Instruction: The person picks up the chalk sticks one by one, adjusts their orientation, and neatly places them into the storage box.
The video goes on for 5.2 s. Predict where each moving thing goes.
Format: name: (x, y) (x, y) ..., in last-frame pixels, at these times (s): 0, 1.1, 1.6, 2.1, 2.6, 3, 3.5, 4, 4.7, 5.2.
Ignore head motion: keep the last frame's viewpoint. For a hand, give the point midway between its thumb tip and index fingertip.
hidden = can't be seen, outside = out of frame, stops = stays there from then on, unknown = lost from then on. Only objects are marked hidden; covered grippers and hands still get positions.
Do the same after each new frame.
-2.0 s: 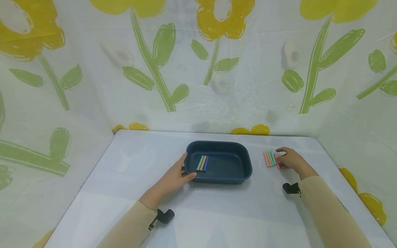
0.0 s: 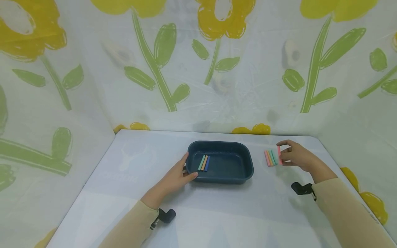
pink chalk stick: (280, 156) (251, 144) (234, 144) (221, 152) (216, 159) (215, 161) (213, 163) stops
right hand: (277, 151) (249, 140) (232, 140) (219, 148) (215, 155) (213, 159) (211, 160) (211, 160) (216, 155) (227, 149)

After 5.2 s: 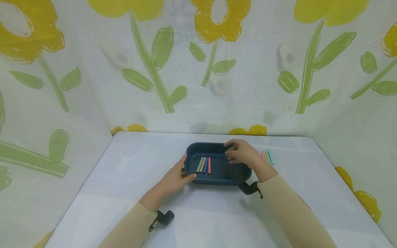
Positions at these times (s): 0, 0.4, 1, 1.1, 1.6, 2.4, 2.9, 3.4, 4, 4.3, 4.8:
right hand: (224, 150) (236, 147) (261, 147) (264, 148) (272, 152) (271, 155) (270, 156) (274, 156) (275, 152) (274, 152) (269, 147)

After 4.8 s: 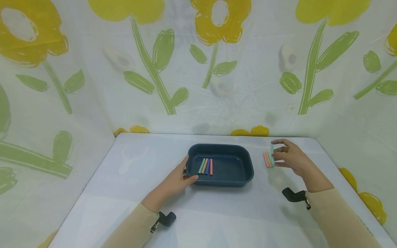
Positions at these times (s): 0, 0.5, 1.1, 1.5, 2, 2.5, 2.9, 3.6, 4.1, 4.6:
pale teal chalk stick: (272, 154) (261, 149) (245, 148) (233, 153) (223, 160) (217, 164) (216, 165) stops
right hand: (271, 149) (260, 143) (244, 143) (231, 147) (221, 155) (216, 160) (214, 161) (214, 163) (217, 158) (224, 153)

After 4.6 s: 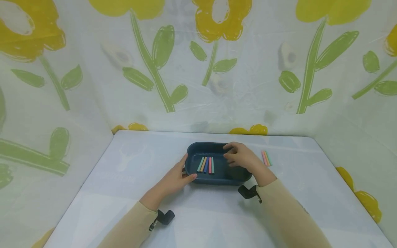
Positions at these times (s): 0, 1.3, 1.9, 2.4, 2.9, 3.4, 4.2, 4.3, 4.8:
right hand: (223, 152) (263, 147) (268, 150) (268, 153) (268, 156) (268, 157) (270, 158) (270, 157) (269, 155)

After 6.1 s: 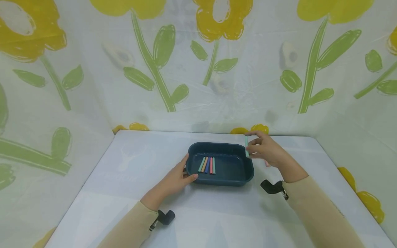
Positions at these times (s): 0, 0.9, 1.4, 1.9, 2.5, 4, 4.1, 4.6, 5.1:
mint green chalk stick: (246, 146) (224, 157) (219, 162) (218, 164) stops
right hand: (245, 142) (222, 154) (217, 159) (216, 162) (217, 161) (243, 147) (247, 146) (261, 146) (266, 148)

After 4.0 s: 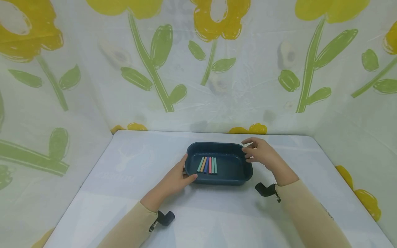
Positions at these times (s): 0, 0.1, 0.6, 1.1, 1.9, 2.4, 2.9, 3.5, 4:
right hand: (242, 147) (245, 146) (259, 145) (264, 147) (266, 154) (266, 156) (266, 156) (268, 153) (267, 148)

